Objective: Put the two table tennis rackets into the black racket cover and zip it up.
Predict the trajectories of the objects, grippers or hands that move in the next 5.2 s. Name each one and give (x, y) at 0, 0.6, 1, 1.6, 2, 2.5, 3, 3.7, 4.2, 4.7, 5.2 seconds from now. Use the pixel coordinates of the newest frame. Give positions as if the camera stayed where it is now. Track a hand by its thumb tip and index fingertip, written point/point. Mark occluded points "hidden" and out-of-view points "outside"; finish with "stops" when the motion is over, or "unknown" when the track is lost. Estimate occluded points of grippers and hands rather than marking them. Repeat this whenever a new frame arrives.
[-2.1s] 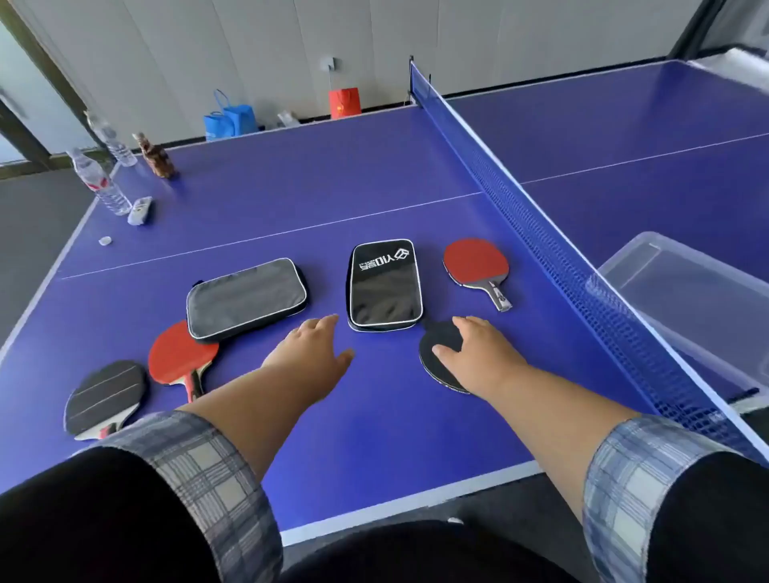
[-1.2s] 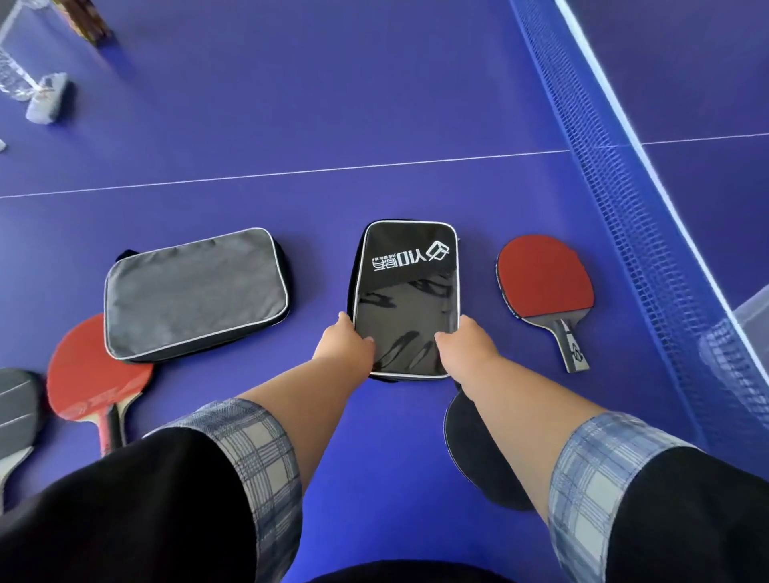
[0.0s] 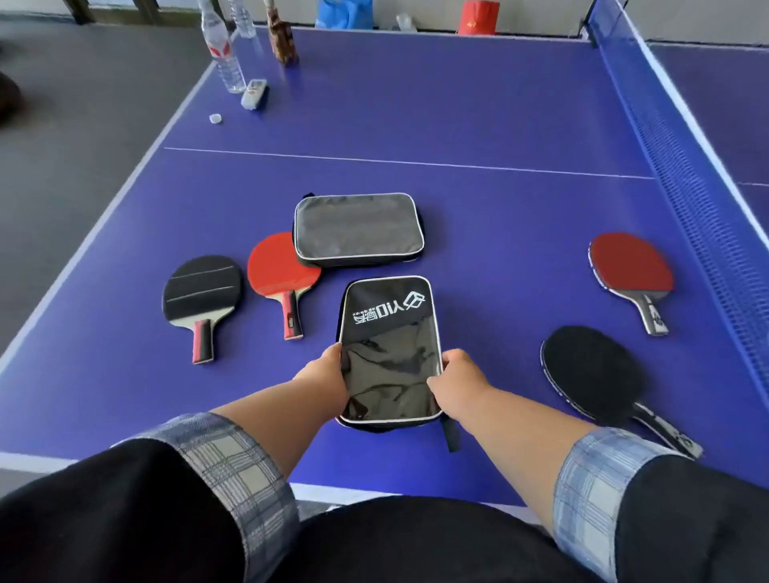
black racket cover with white logo: (389, 351) (384, 358) (391, 349) (433, 342) (435, 325) (445, 335) stops
red racket with gray handle: (631, 270) (631, 270) (631, 270) (631, 270) (632, 267) (625, 269) (526, 266) (374, 349) (388, 345) (389, 371) (384, 356)
left hand: (347, 387)/(346, 347) (348, 379)/(353, 383) (459, 372)/(463, 343) (519, 381)/(522, 359) (542, 341)/(530, 331) (569, 320)/(553, 302) (509, 270)/(477, 270) (333, 337)/(328, 357) (359, 359)/(350, 363) (350, 383)/(347, 363) (365, 383)/(359, 372)
right hand: (438, 379)/(441, 362) (404, 377)/(437, 364) (430, 311)/(456, 289) (539, 356)/(529, 334) (650, 305)/(659, 303) (640, 319)/(640, 318) (572, 320)/(570, 313) (445, 351)/(448, 328) (415, 340)/(427, 331) (412, 346)/(427, 327) (404, 363)/(420, 330)

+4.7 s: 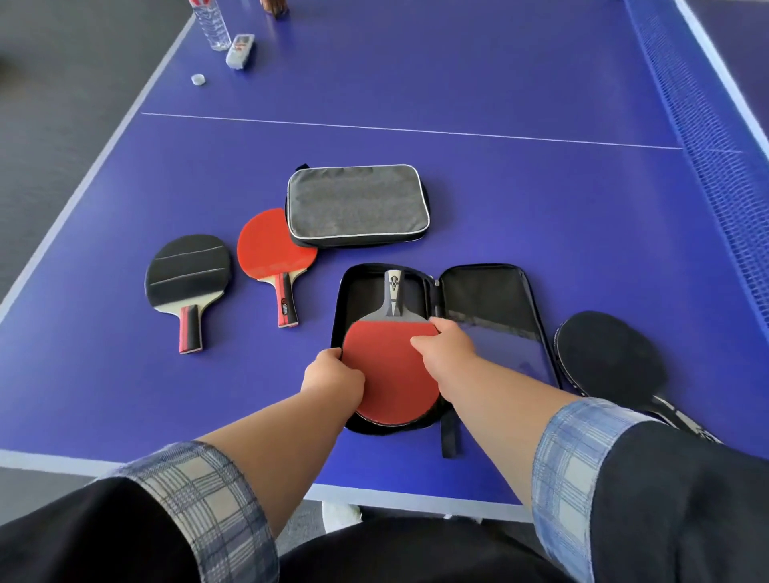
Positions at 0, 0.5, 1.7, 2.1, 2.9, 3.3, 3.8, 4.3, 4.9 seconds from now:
red racket with gray handle: (392, 361) (386, 344) (380, 284) stops
black striped racket with red handle: (189, 278) (189, 278) (189, 278) (187, 276) (308, 303) (399, 351) (404, 343) (393, 354) (404, 353)
left hand: (349, 375)/(346, 353) (366, 375)/(359, 363) (155, 315)/(159, 305) (143, 297)/(153, 299) (285, 268)/(300, 258) (390, 305)/(405, 291) (379, 321)/(368, 311) (375, 325)/(367, 304) (382, 323)/(361, 301)
right hand: (416, 335)/(432, 313) (407, 353)/(425, 317) (216, 288)/(235, 269) (201, 281)/(221, 282) (342, 275)/(362, 280) (438, 335)/(431, 337) (426, 370)/(431, 354) (416, 389)/(436, 370) (458, 366)/(473, 348)

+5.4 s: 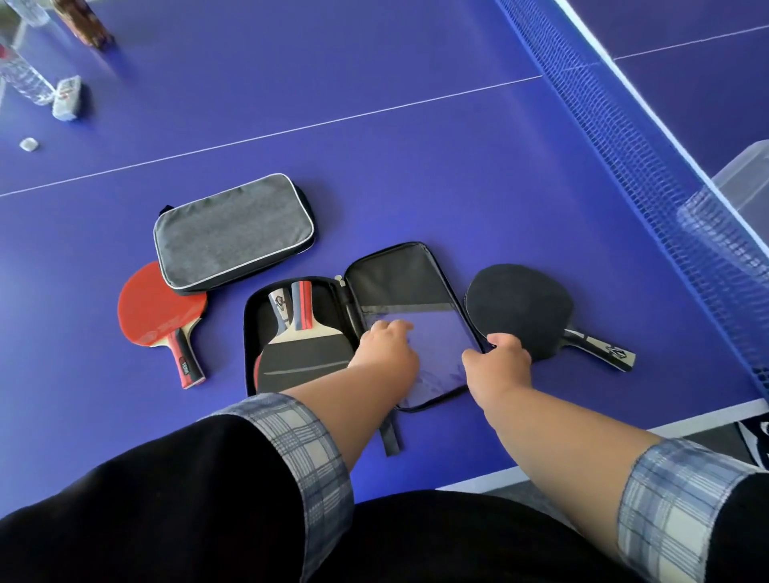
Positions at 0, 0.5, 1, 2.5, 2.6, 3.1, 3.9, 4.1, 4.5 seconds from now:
black racket cover with white logo: (358, 331) (362, 324) (270, 363) (292, 370) (291, 371) (289, 368) (281, 367) (279, 370) (267, 370)
left hand: (406, 348)/(406, 323) (452, 288)/(431, 295) (268, 322)/(275, 324) (318, 366)/(316, 328) (318, 368)/(319, 332) (317, 369)/(317, 331) (312, 364)/(313, 324) (313, 364)/(314, 324) (240, 331)/(248, 331)
right hand: (472, 354)/(489, 338) (454, 323)/(447, 331) (265, 373)/(264, 346) (338, 270)/(345, 295) (321, 267)/(333, 294) (335, 282)/(333, 289) (237, 282)/(233, 284) (226, 294)/(221, 296) (269, 288)/(270, 276)

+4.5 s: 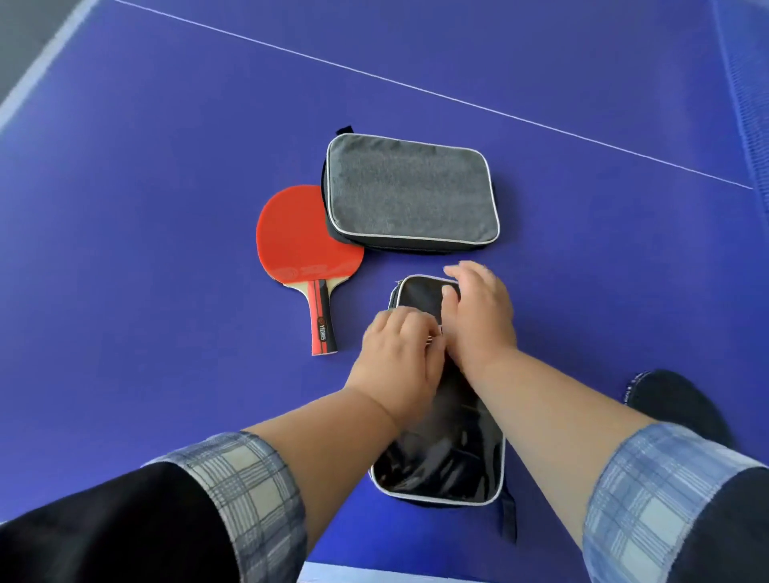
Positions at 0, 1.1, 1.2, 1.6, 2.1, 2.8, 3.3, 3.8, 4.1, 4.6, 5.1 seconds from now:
black racket cover with white logo: (442, 392) (431, 370) (430, 366) (424, 356) (419, 355) (420, 358) (426, 358) (424, 354) (416, 353) (413, 363) (469, 366)
left hand: (435, 335)/(431, 334) (332, 377)/(357, 375) (332, 409)/(355, 408) (332, 487)/(356, 464) (352, 482)/(358, 495) (450, 524)/(447, 542) (446, 532)/(437, 537) (423, 509)/(470, 449) (421, 507)/(471, 450) (419, 395)/(379, 390) (474, 389)/(458, 394)
right hand: (450, 288)/(448, 271) (403, 324)/(424, 286) (405, 323)/(424, 286) (400, 329)/(423, 285) (414, 447)/(413, 369) (474, 482)/(482, 504) (458, 533)/(444, 542) (510, 517)/(508, 511) (517, 463)/(502, 473) (501, 462)/(491, 456) (553, 468)/(547, 457)

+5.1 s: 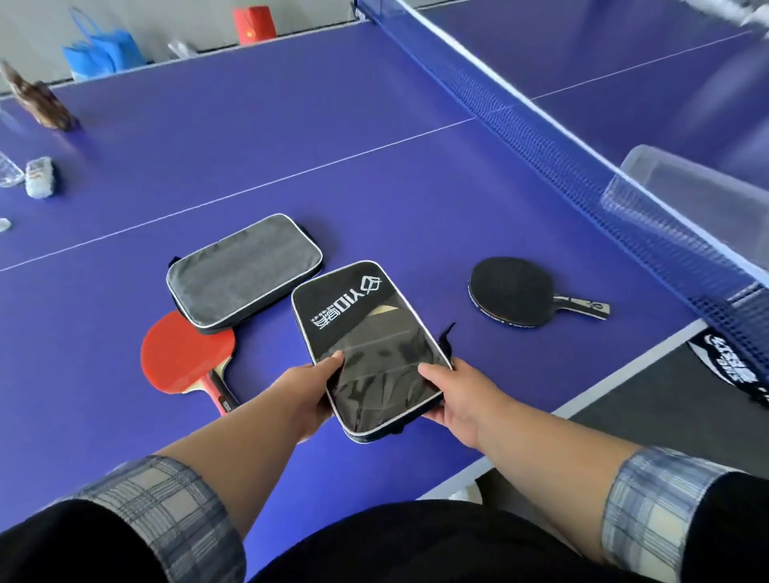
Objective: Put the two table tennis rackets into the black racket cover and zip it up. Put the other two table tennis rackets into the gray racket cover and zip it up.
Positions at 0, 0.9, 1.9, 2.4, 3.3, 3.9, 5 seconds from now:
black racket cover with white logo: (371, 350) (550, 254) (563, 234) stops
gray racket cover: (245, 272) (245, 272) (245, 272) (245, 272) (278, 276) (409, 349) (426, 334)
left hand: (345, 358)/(344, 369) (535, 217)/(529, 225) (499, 266)/(480, 252) (258, 330)/(236, 327) (230, 337)/(232, 324) (371, 425)/(371, 400) (336, 299)/(306, 286)
right hand: (417, 368)/(418, 365) (623, 258)/(617, 268) (560, 233)/(569, 231) (359, 257)/(361, 253) (352, 261)/(334, 257) (486, 335)/(471, 330) (456, 228)/(442, 238)

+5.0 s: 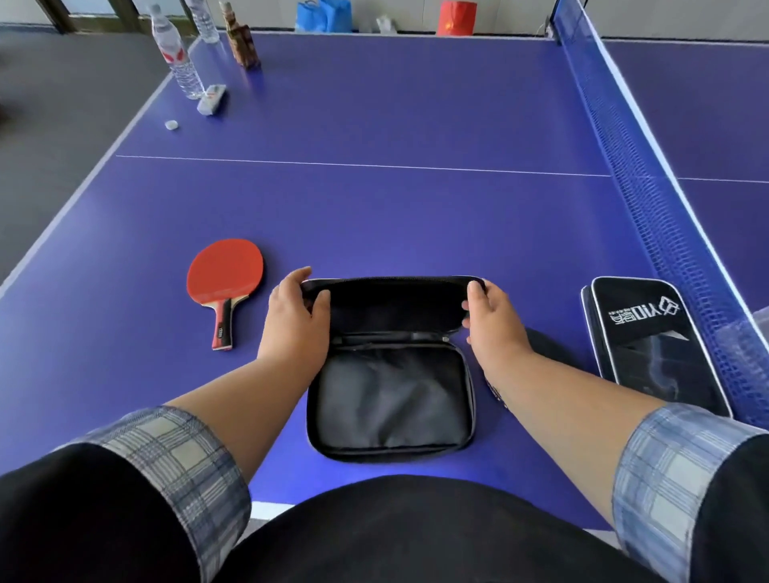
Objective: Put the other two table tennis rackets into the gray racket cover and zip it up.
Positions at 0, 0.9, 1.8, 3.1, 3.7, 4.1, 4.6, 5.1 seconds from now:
gray racket cover: (390, 367) (388, 342) stops
black racket with gray handle: (547, 351) (547, 351) (539, 381) (369, 391) (369, 395) (377, 373) stops
red racket with red and black handle: (225, 276) (225, 276) (225, 276) (225, 276) (225, 276) (225, 276) (233, 275) (236, 300)
left hand: (321, 291)/(305, 268) (370, 345)/(365, 308) (519, 347)/(497, 320) (329, 397)/(315, 380) (322, 387)/(294, 365) (210, 333)/(197, 311) (191, 299)/(197, 294) (191, 261)/(198, 269)
right hand: (474, 280)/(469, 284) (415, 341)/(435, 309) (606, 453)/(605, 433) (443, 395)/(450, 363) (421, 375)/(437, 364) (280, 337)/(292, 340) (209, 336)/(236, 329) (232, 363)/(246, 356)

